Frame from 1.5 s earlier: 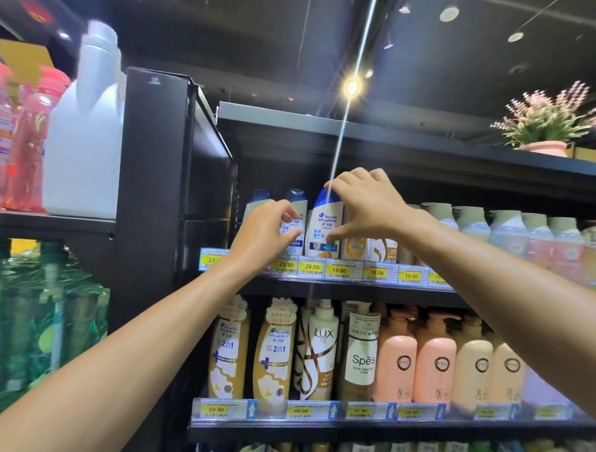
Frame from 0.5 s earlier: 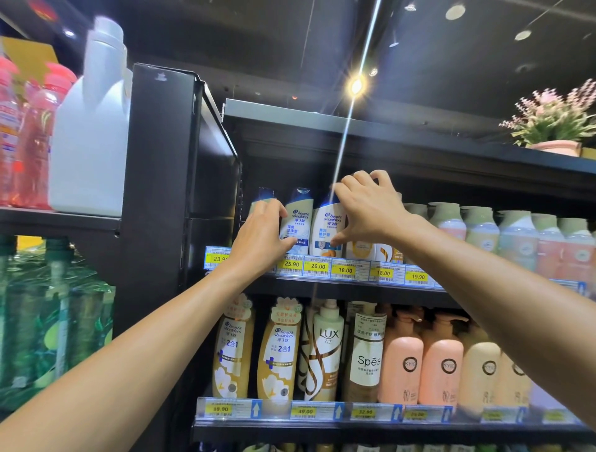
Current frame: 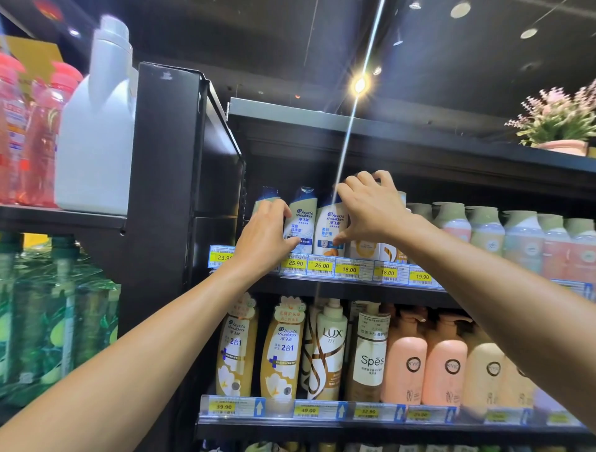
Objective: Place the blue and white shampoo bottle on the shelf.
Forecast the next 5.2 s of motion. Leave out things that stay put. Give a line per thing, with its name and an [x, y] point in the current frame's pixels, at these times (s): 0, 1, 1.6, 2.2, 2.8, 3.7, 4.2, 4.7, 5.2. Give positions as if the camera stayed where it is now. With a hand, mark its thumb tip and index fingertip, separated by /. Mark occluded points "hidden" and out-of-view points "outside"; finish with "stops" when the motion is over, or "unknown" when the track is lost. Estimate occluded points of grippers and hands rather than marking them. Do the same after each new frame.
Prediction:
left hand: [301, 239]/[289, 218] [284, 271]/[282, 233] [187, 415]/[195, 353] outside unknown
right hand: [330, 241]/[339, 194] [325, 269]/[331, 229] [272, 424]/[277, 361] outside outside unknown

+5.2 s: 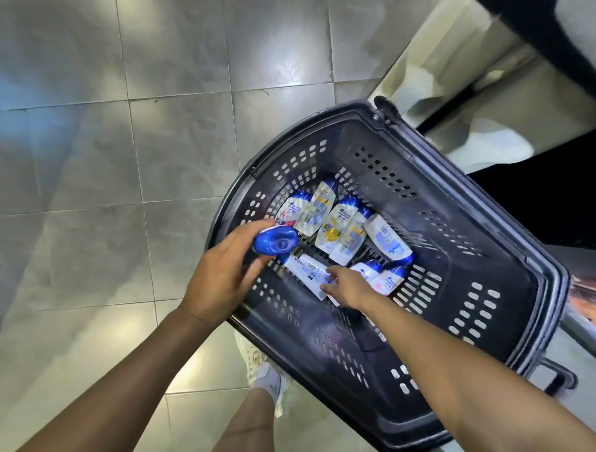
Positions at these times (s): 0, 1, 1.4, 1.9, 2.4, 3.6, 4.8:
blue and white shampoo bottle: [277, 242] [276, 215] hidden hidden hidden hidden hidden
blue and white shampoo bottle: [309, 274] [375, 228] outside hidden hidden hidden hidden
left hand: [267, 255]/[268, 223] [287, 230]/[280, 189] unknown
right hand: [321, 286]/[329, 270] [389, 214]/[390, 247] unknown

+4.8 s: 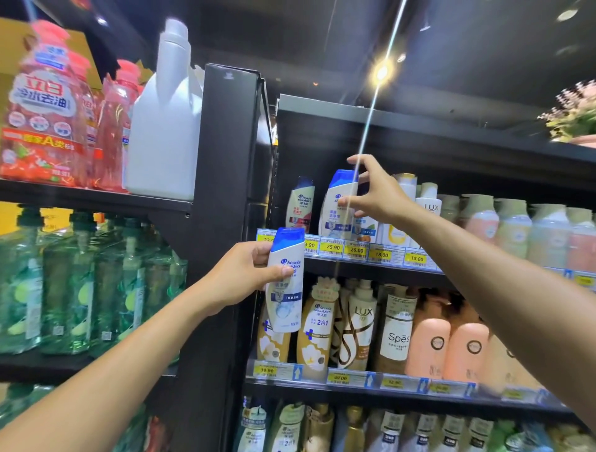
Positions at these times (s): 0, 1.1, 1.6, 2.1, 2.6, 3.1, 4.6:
blue and white shampoo bottle: [285, 280] [285, 282] [284, 282] [284, 282] [307, 264] [339, 191] [337, 207]
blue and white shampoo bottle: [338, 205] [336, 208] [336, 208] [334, 210] [339, 221] hidden hidden
left hand: [290, 268]/[293, 255] [290, 270]/[290, 258] [289, 270]/[291, 258] [289, 270]/[289, 258] [314, 255]/[303, 240] [338, 194]/[334, 181] [331, 223]/[325, 211]
right hand: [341, 201]/[348, 166] [340, 226]/[343, 178] [339, 227]/[342, 178] [337, 227]/[341, 174] [326, 206]/[323, 197] [356, 165]/[351, 147] [344, 209]/[341, 177]

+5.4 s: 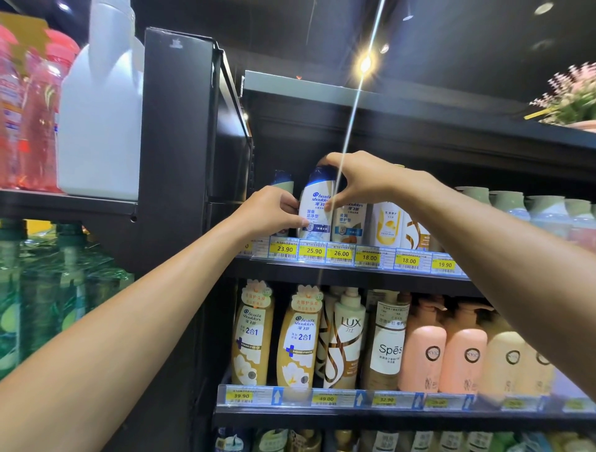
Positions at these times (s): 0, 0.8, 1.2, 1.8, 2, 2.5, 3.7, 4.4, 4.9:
left hand: [310, 221]/[307, 212] [303, 221]/[294, 204] [295, 241]/[288, 200] [179, 449]/[185, 372] outside outside outside outside unknown
right hand: [326, 205]/[320, 166] [329, 206]/[323, 159] [341, 222]/[348, 186] [287, 437]/[296, 377] outside outside outside outside outside

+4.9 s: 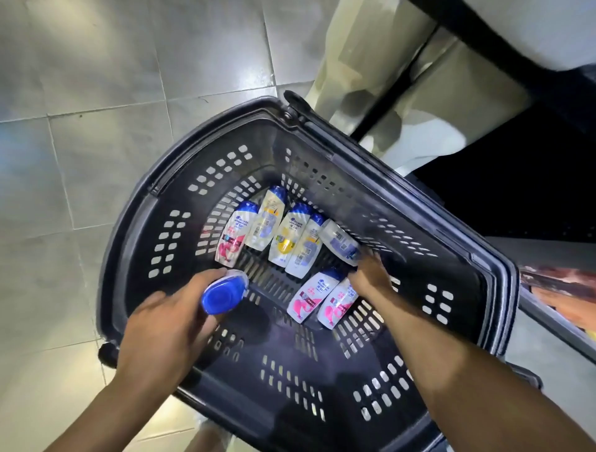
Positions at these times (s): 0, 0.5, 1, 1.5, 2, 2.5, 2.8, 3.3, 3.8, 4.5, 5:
blue and white shampoo bottle: [226, 291] [228, 284] [194, 279] hidden hidden hidden hidden hidden hidden hidden hidden
blue and white shampoo bottle with almond label: [341, 242] [331, 252] [369, 263] hidden hidden hidden hidden hidden hidden hidden hidden
left hand: [218, 317]/[222, 278] [212, 314]/[227, 273] [195, 308]/[194, 259] unknown
right hand: [351, 276]/[358, 255] [342, 269]/[353, 255] [376, 285]/[389, 253] unknown

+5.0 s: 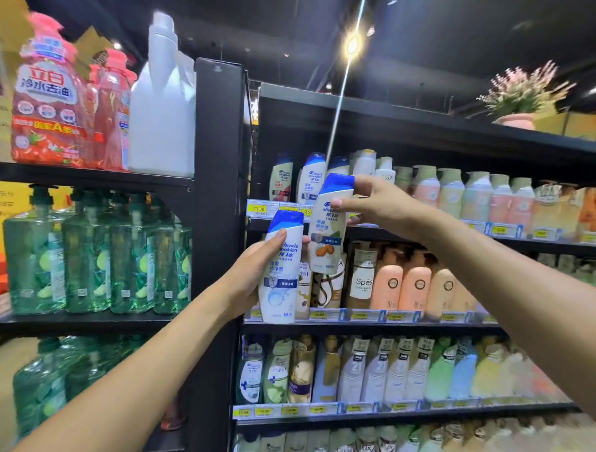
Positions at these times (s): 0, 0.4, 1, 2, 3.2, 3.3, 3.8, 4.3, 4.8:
blue and white shampoo bottle: [281, 267] [282, 240] [286, 233] [287, 230] [315, 176] [320, 171] [321, 168] [338, 150] [349, 164]
blue and white shampoo bottle with almond label: [330, 224] [354, 156] [351, 170] [343, 180] stops
left hand: [287, 231]/[307, 240] [288, 214]/[297, 223] [292, 211]/[298, 222] [294, 210]/[294, 217] [312, 151]/[317, 161] [299, 148]/[306, 148] [308, 189]/[304, 180] [304, 191]/[300, 185] [310, 193]/[304, 192]
right hand: [335, 200]/[328, 189] [361, 141]/[366, 117] [349, 158]/[351, 135] [340, 172]/[342, 152] [325, 154]/[318, 138] [329, 150]/[324, 134] [331, 146]/[328, 131] [349, 127]/[344, 110] [359, 139]/[353, 124]

